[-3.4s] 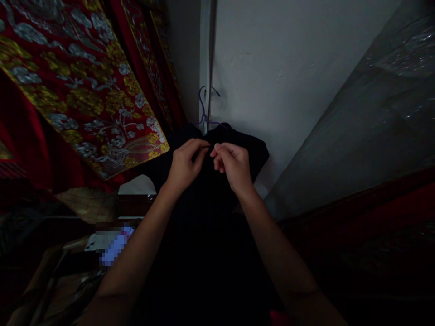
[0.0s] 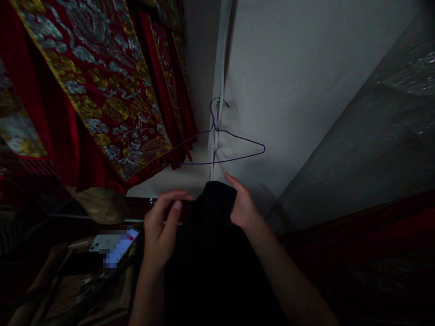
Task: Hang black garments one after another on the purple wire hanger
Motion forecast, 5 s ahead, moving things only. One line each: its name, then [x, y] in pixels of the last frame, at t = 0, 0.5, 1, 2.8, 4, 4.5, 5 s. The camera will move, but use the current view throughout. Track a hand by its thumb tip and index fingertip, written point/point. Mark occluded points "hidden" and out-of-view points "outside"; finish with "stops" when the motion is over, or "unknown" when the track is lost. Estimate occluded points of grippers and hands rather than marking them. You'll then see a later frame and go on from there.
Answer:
black short-sleeved garment: [207, 240] [225, 218] [206, 214] [218, 199] [182, 218] [210, 194] [211, 205]
purple wire hanger: [215, 140] [215, 140] [215, 140] [216, 134] [203, 151] [228, 119] [228, 141]
left hand: [188, 202]/[192, 192] [200, 209]/[195, 216] [165, 179]/[168, 180] [176, 141]/[178, 142] [213, 144]/[217, 149] [171, 178]/[185, 175] [192, 221]/[193, 220]
right hand: [223, 173]/[214, 191] [235, 159]/[234, 158] [230, 162]/[224, 155] [268, 145]/[249, 151] [237, 170]/[244, 151] [262, 153]/[271, 136] [235, 194]/[239, 194]

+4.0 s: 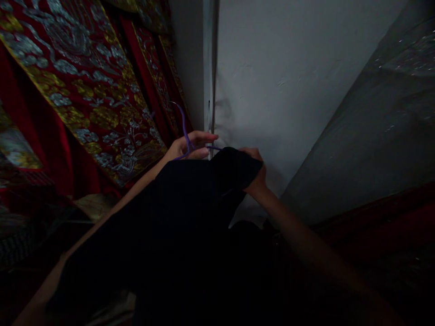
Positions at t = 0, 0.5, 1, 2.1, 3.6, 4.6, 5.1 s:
black short-sleeved garment: [177, 222] [207, 195] [208, 207] [223, 211] [214, 210] [211, 262] [220, 265]
purple wire hanger: [190, 154] [216, 121] [212, 143] stops
left hand: [204, 146]/[209, 151] [168, 182]/[183, 178] [190, 224]/[191, 222] [223, 229]/[224, 232] [156, 184]/[158, 187] [211, 212]/[212, 214] [204, 220]/[211, 208]
right hand: [233, 171]/[238, 151] [257, 152]/[265, 134] [232, 195]/[236, 194] [221, 184]/[223, 196] [217, 204]/[216, 217] [210, 220]/[211, 209] [216, 225]/[213, 225]

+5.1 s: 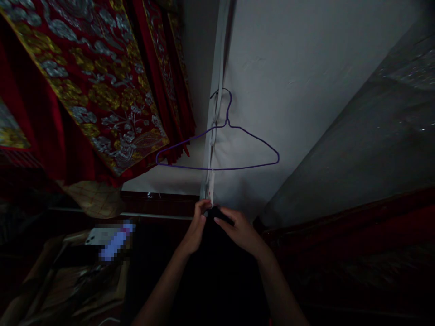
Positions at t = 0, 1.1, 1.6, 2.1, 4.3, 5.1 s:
black short-sleeved garment: [216, 258] [214, 227] [205, 225] [219, 215] [250, 217] [197, 224]
purple wire hanger: [223, 139] [223, 139] [223, 139] [223, 139] [252, 128] [197, 158]
left hand: [202, 214]/[209, 203] [176, 200]/[177, 200] [174, 199]/[172, 206] [162, 175]/[165, 174] [206, 133]/[209, 137] [184, 152]/[183, 151]
right hand: [214, 219]/[210, 219] [253, 162]/[248, 156] [229, 153]/[228, 167] [254, 160]/[268, 174] [329, 188]/[299, 178] [254, 158]/[249, 162]

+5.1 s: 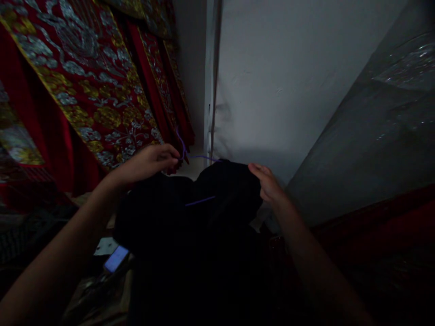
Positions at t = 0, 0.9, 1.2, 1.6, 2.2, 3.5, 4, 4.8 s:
black short-sleeved garment: [194, 231] [210, 194] [212, 209] [210, 210] [211, 207] [216, 204] [231, 222] [195, 258]
purple wire hanger: [190, 167] [206, 122] [208, 145] stops
left hand: [179, 162]/[178, 161] [202, 190]/[203, 185] [207, 212]/[208, 213] [207, 220]/[213, 221] [211, 175]/[198, 171] [211, 199]/[202, 195] [199, 148]/[196, 140] [191, 210]/[188, 208]
right hand: [247, 164]/[244, 168] [273, 132]/[267, 138] [271, 159]/[266, 161] [215, 223]/[216, 220] [206, 222]/[208, 226] [263, 142]/[262, 150] [295, 202]/[297, 203] [206, 204]/[192, 215]

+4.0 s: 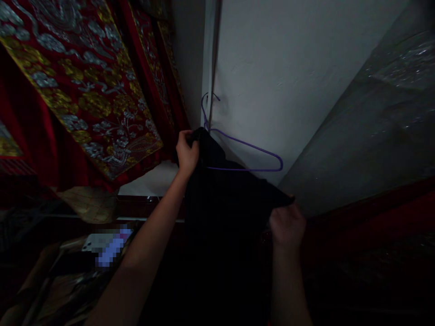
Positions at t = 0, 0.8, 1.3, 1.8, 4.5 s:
black short-sleeved garment: [228, 217] [191, 254] [207, 243] [209, 226] [216, 201]
purple wire hanger: [213, 140] [213, 140] [213, 140] [213, 140] [205, 136]
left hand: [196, 142]/[193, 134] [187, 206]/[185, 203] [206, 203]/[206, 194] [202, 217]/[203, 214] [166, 140]/[167, 139]
right hand: [290, 197]/[292, 198] [203, 199]/[188, 210] [212, 192]/[206, 197] [222, 156]/[216, 151] [276, 145]/[253, 147]

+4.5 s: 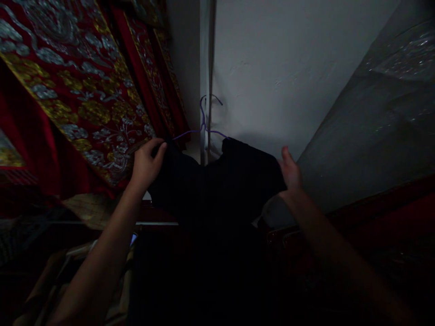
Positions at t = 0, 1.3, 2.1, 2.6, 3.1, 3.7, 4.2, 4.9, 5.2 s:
black short-sleeved garment: [217, 204] [195, 249] [197, 209] [188, 209] [210, 207] [210, 203] [210, 202] [203, 203] [195, 218]
purple wire hanger: [204, 139] [206, 187] [207, 140] stops
left hand: [165, 144]/[167, 143] [239, 171]/[241, 183] [166, 200]/[166, 199] [164, 213]/[164, 212] [199, 228]/[201, 219] [208, 215]/[210, 220] [207, 193]/[210, 193] [129, 145]/[133, 148] [143, 199]/[144, 202]

